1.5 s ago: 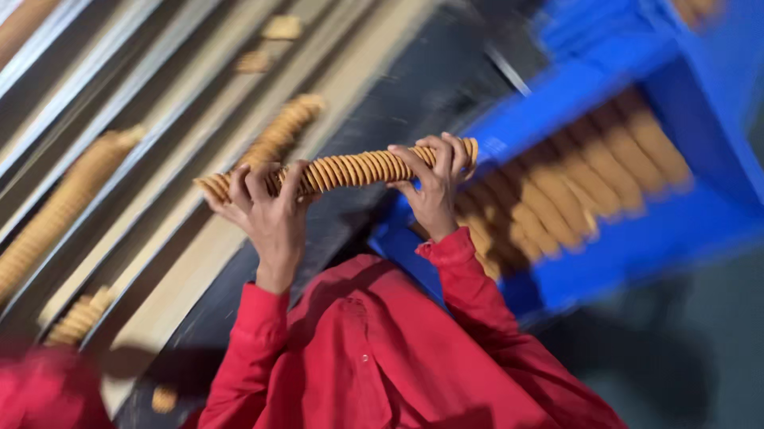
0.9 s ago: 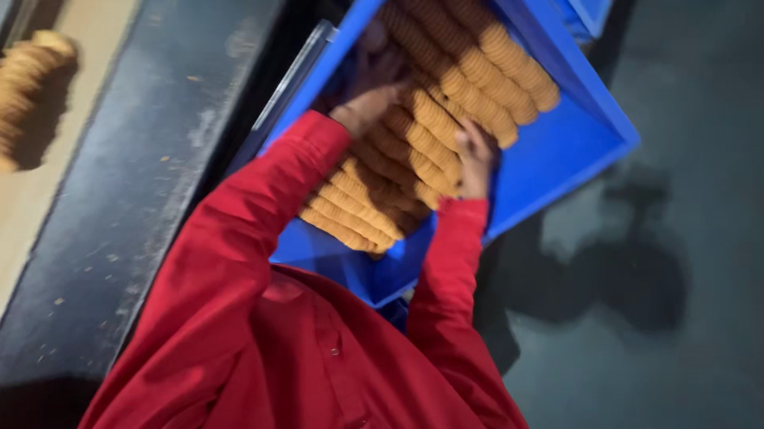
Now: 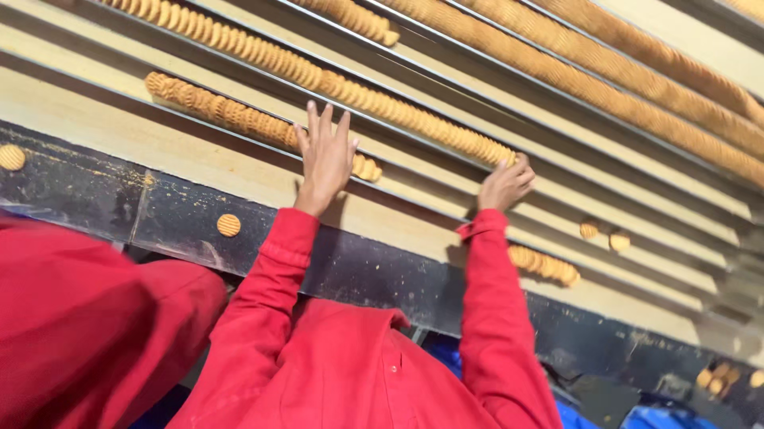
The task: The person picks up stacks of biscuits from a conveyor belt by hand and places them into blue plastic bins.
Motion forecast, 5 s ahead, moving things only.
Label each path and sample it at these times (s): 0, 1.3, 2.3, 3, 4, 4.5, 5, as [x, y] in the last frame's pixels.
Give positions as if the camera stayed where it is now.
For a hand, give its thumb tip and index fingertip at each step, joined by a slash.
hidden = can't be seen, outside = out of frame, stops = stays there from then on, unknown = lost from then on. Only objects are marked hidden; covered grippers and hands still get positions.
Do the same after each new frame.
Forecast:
stack of round biscuits: [424, 124] [532, 309] hidden hidden hidden hidden hidden
stack of round biscuits: hidden hidden hidden [358, 171] [425, 203] outside outside
left hand: [358, 141]/[346, 113] [510, 308]/[541, 302] [429, 325]/[456, 325] [260, 124]/[237, 122] [403, 210]/[408, 182] outside [456, 416]/outside
right hand: [500, 160]/[517, 151] [527, 340]/[564, 341] outside/[563, 423] [406, 197]/[419, 182] [436, 228]/[459, 208] outside outside

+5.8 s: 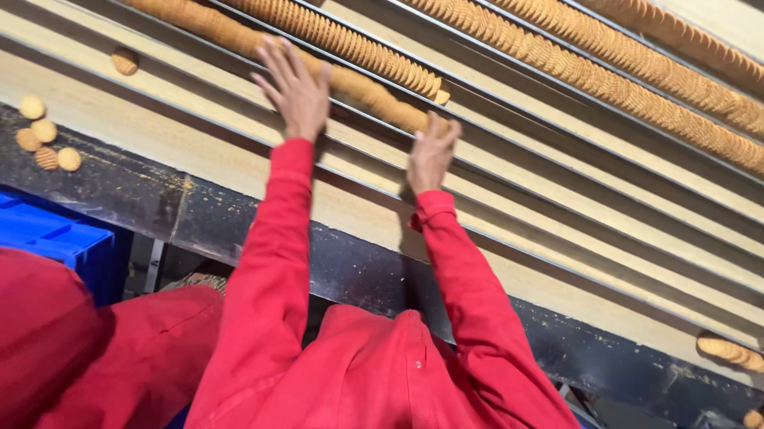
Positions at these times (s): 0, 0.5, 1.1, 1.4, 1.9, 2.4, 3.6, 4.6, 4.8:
stack of round biscuits: [364, 92] [486, 154] [523, 155] [605, 386] outside hidden hidden hidden hidden
stack of round biscuits: hidden hidden hidden hidden hidden hidden outside [571, 167] [576, 373]
left hand: [327, 65]/[290, 42] [454, 153]/[457, 127] [494, 162]/[493, 134] [576, 373]/[606, 359] [456, 423]/[470, 418] [513, 418]/[537, 419] outside [531, 164]/[558, 136] [557, 356]/[591, 358]
right hand: [425, 133]/[437, 116] [530, 173]/[546, 159] [527, 182]/[557, 163] [588, 408]/[632, 421] outside outside [403, 27]/[407, 15] [569, 202]/[616, 189] [557, 400]/[596, 414]

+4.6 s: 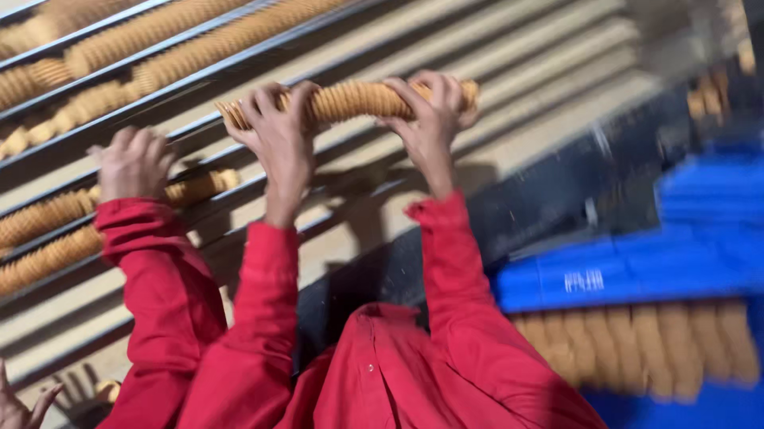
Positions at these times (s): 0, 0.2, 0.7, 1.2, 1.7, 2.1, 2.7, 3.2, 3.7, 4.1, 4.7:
stack of round biscuits: [350, 101] [518, 235] [534, 337] hidden hidden hidden hidden hidden hidden hidden hidden
stack of round biscuits: hidden hidden hidden hidden [206, 155] [200, 176] [278, 143] [467, 224] [553, 340] [543, 331] hidden
left hand: [329, 127]/[315, 92] [491, 238]/[508, 217] [529, 325]/[553, 319] [477, 300]/[493, 282] [254, 206]/[228, 191] [141, 180]/[130, 187] [263, 167]/[242, 149] [430, 237]/[436, 208] [540, 324]/[559, 316] [530, 318]/[545, 307] [428, 262]/[443, 235]
right hand: [378, 125]/[391, 85] [532, 265]/[566, 246] [534, 362]/[555, 357] [557, 260]/[563, 248] [293, 132]/[289, 110] [297, 130]/[292, 126] [312, 146]/[317, 122] [488, 251]/[516, 225] [546, 357]/[571, 358] [545, 350]/[555, 351] [619, 291]/[622, 282]

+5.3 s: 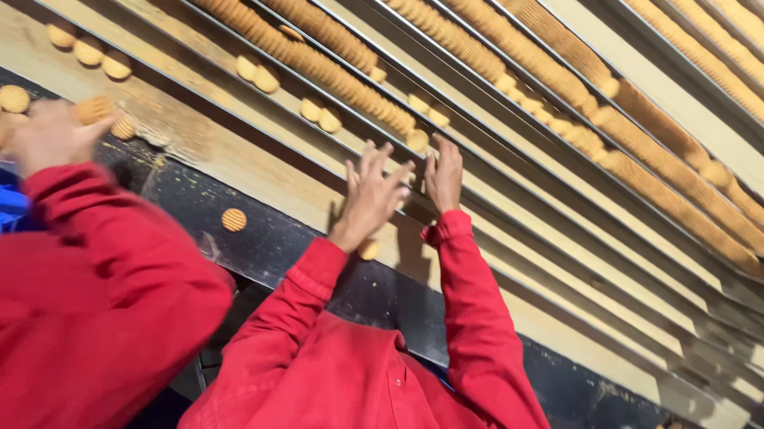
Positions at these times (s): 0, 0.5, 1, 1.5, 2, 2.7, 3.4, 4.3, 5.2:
stack of round biscuits: [340, 83] [299, 53] [447, 139] [481, 165] [486, 174] [568, 299] outside hidden hidden
left hand: [401, 192]/[408, 164] [255, 15]/outside [397, 108]/[395, 98] [410, 132]/[413, 123] [430, 154]/[418, 127] [505, 261]/[532, 247] outside [428, 268]/[447, 261] [320, 40]/[312, 44]
right hand: [430, 153]/[436, 137] [392, 110]/[392, 100] [511, 192]/[513, 176] [498, 186]/[509, 174] [476, 183]/[495, 172] [519, 299]/[551, 292] outside [547, 293]/[554, 282] [455, 138]/[452, 136]

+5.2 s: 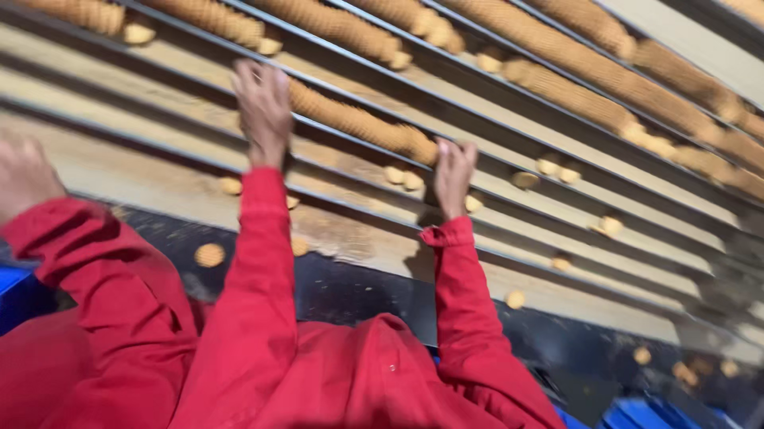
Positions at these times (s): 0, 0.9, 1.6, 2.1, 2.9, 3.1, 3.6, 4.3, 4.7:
stack of round biscuits: [352, 122] [518, 224] outside outside hidden hidden hidden hidden hidden
stack of round biscuits: hidden hidden hidden hidden [322, 36] [322, 36] [296, 28] [467, 116] [491, 130]
left hand: [285, 76]/[278, 79] [486, 222]/[507, 199] outside outside [424, 260]/[446, 243] [361, 201]/[373, 176] outside [447, 124]/[447, 98] [473, 146]/[487, 112]
right hand: [446, 144]/[442, 141] [517, 251]/[552, 239] outside outside [518, 261]/[527, 248] [439, 145]/[443, 128] [376, 68]/[383, 53] [499, 141]/[511, 122] [512, 164]/[544, 143]

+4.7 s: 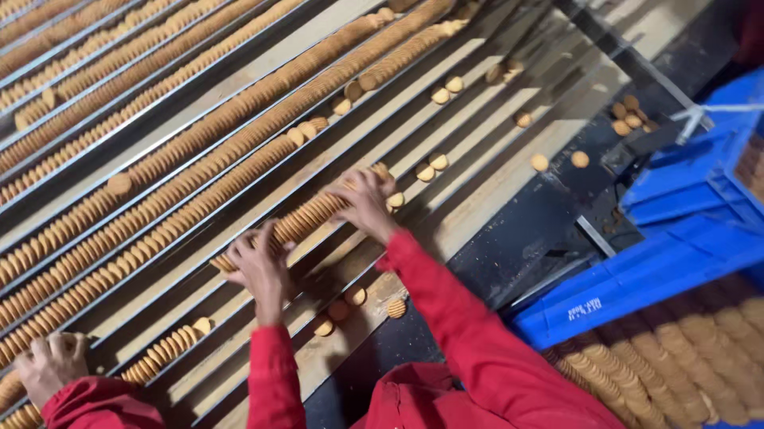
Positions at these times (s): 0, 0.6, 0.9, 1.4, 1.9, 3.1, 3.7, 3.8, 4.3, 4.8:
stack of round biscuits: [304, 219] [654, 340] [717, 308] [699, 303] [705, 300] [685, 292] hidden hidden hidden hidden
stack of round biscuits: hidden hidden hidden hidden hidden hidden hidden hidden [274, 229] [228, 278]
left hand: [298, 246]/[278, 225] [652, 338]/[687, 331] [698, 296]/[733, 287] [665, 286]/[693, 274] [679, 281]/[703, 270] [664, 370]/[685, 353] [404, 368]/[397, 339] [390, 361]/[381, 333] [285, 276]/[264, 265] [192, 274]/[180, 274]
right hand: [333, 222]/[329, 193] [684, 372]/[723, 366] [732, 337]/[761, 331] [721, 325]/[732, 317] [716, 323]/[733, 314] [749, 340]/[757, 331] [573, 328]/[570, 318] [529, 305]/[523, 295] [328, 197]/[327, 178] [284, 244]/[272, 226]

